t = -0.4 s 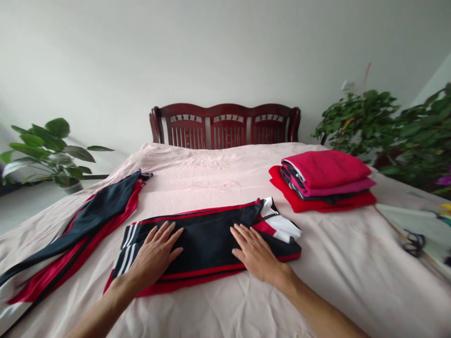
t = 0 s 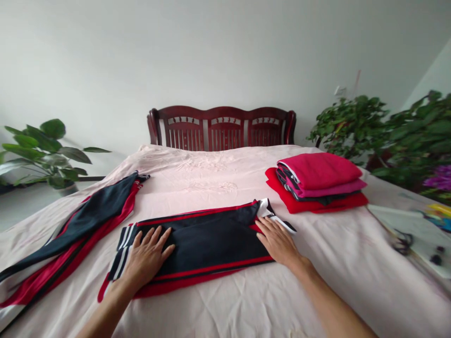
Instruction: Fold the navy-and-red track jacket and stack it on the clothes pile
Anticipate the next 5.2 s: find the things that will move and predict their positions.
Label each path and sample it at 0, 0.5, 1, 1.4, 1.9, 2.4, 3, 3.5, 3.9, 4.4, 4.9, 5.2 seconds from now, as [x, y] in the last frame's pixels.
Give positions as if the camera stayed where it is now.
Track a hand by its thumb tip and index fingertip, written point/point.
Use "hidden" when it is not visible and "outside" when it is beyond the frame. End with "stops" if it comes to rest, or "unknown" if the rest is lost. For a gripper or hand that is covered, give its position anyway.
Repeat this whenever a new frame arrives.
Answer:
right hand: [259, 233]/[256, 221] [264, 229]/[261, 220] [265, 229]/[260, 220] [266, 227]/[262, 219] [269, 227]/[265, 219] stops

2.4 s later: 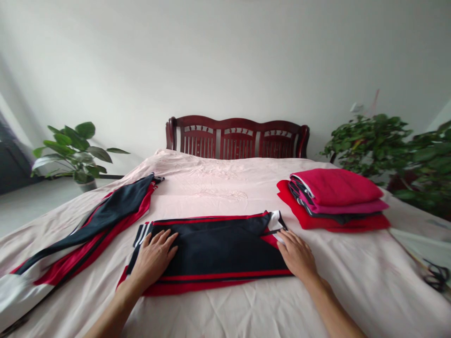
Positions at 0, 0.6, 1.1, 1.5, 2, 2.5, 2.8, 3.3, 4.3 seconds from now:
left hand: [175, 246]/[177, 234] [175, 245]/[178, 233] [175, 246]/[177, 233] [175, 245]/[178, 234] [175, 245]/[178, 233] [175, 245]/[177, 233] [175, 245]/[178, 234] [175, 245]/[177, 234] [158, 238]/[160, 225]

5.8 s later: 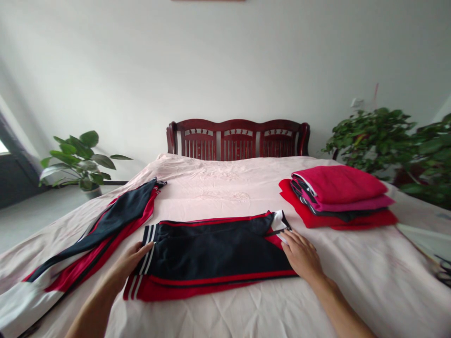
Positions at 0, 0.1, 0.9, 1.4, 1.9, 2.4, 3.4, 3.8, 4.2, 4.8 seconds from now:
navy-and-red track jacket with white collar: [218, 253] [218, 254] [218, 253] [218, 253] [214, 256] [218, 254] [249, 249] stops
right hand: [285, 241]/[279, 233] [285, 241]/[279, 233] [285, 241]/[280, 233] [286, 240]/[280, 233] [214, 240]/[214, 224] [215, 231]/[208, 222] [243, 225]/[241, 209] [226, 234]/[227, 220] [226, 234]/[227, 220] [204, 299]/[199, 270]

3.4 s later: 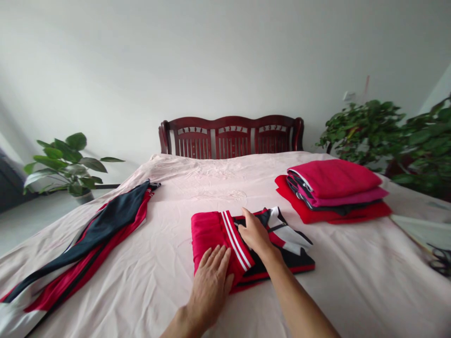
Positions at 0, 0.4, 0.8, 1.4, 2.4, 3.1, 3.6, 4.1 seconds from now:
navy-and-red track jacket with white collar: [247, 249] [247, 247] [247, 249] [247, 249] [248, 250] [248, 251] [268, 235] [284, 235]
left hand: [230, 271]/[234, 249] [232, 287]/[238, 263] [201, 244]/[203, 236] [205, 218]/[202, 228] [202, 218]/[197, 224] [204, 229]/[210, 234] [258, 233]/[253, 213] [300, 242]/[292, 224]
right hand: [239, 224]/[238, 208] [223, 234]/[223, 220] [223, 234]/[223, 220] [201, 306]/[195, 275] [205, 244]/[203, 228] [224, 233]/[224, 222] unknown

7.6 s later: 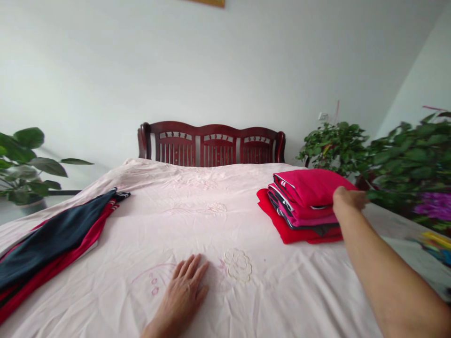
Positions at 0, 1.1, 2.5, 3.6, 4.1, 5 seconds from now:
navy-and-red track jacket with white panels: [41, 249] [41, 249] [81, 269] [175, 280] [161, 276] [167, 291]
left hand: [202, 285]/[208, 264] [201, 291]/[205, 267] [117, 239]/[123, 238] [117, 248]/[124, 239] [47, 311]/[55, 306] [116, 257]/[126, 252]

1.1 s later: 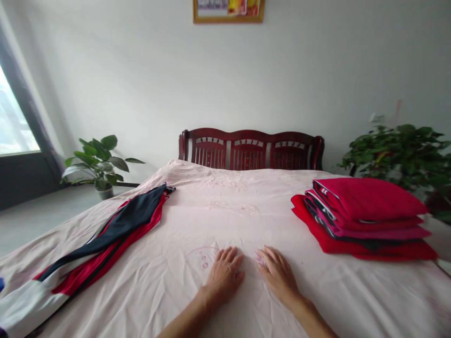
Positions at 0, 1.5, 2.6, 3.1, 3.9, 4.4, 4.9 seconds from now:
navy-and-red track jacket with white panels: [102, 247] [172, 232] [224, 259] [220, 249] [220, 264] [218, 270] [216, 276]
left hand: [242, 275]/[244, 257] [190, 217]/[190, 218] [175, 228]/[179, 222] [146, 258]/[149, 256] [179, 233]/[183, 232] unknown
right hand: [263, 264]/[258, 251] [263, 258]/[259, 249] [272, 272]/[262, 266] [306, 238]/[293, 233] [289, 270]/[277, 265] [267, 244]/[262, 241] [225, 299]/[205, 306]

